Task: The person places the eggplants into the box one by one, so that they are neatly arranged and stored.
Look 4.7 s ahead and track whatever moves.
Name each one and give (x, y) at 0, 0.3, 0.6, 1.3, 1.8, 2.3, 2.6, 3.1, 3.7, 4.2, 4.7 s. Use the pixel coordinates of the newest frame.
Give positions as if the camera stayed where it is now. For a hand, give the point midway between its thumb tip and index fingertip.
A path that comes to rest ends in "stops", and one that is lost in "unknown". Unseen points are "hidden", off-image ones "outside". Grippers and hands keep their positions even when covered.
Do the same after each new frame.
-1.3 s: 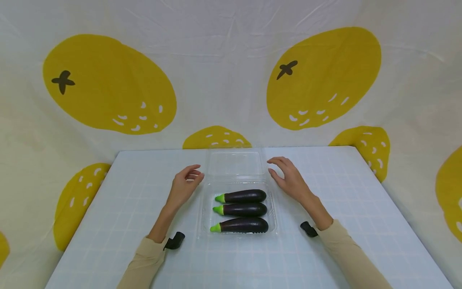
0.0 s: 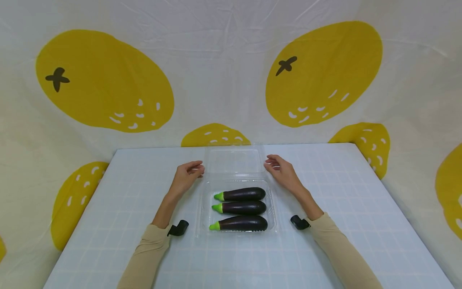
clear plastic clamshell box: (235, 191) (236, 190) (236, 187) (236, 185) (237, 185) (237, 188) (237, 190) (237, 193) (237, 201) stops
left hand: (201, 166) (201, 166) (200, 165) (199, 163) (199, 165) (197, 166) (196, 167) (193, 168) (194, 177) (194, 187) (193, 195)
right hand: (266, 161) (266, 161) (268, 160) (270, 158) (272, 162) (274, 164) (277, 165) (280, 169) (280, 178) (282, 188) (281, 198)

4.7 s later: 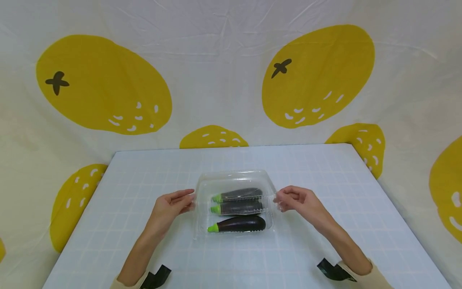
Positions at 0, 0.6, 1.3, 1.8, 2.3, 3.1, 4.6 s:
left hand: (191, 196) (193, 201) (196, 200) (196, 199) (195, 206) (196, 230) (197, 230)
right hand: (278, 198) (275, 203) (274, 208) (274, 210) (276, 216) (275, 229) (275, 231)

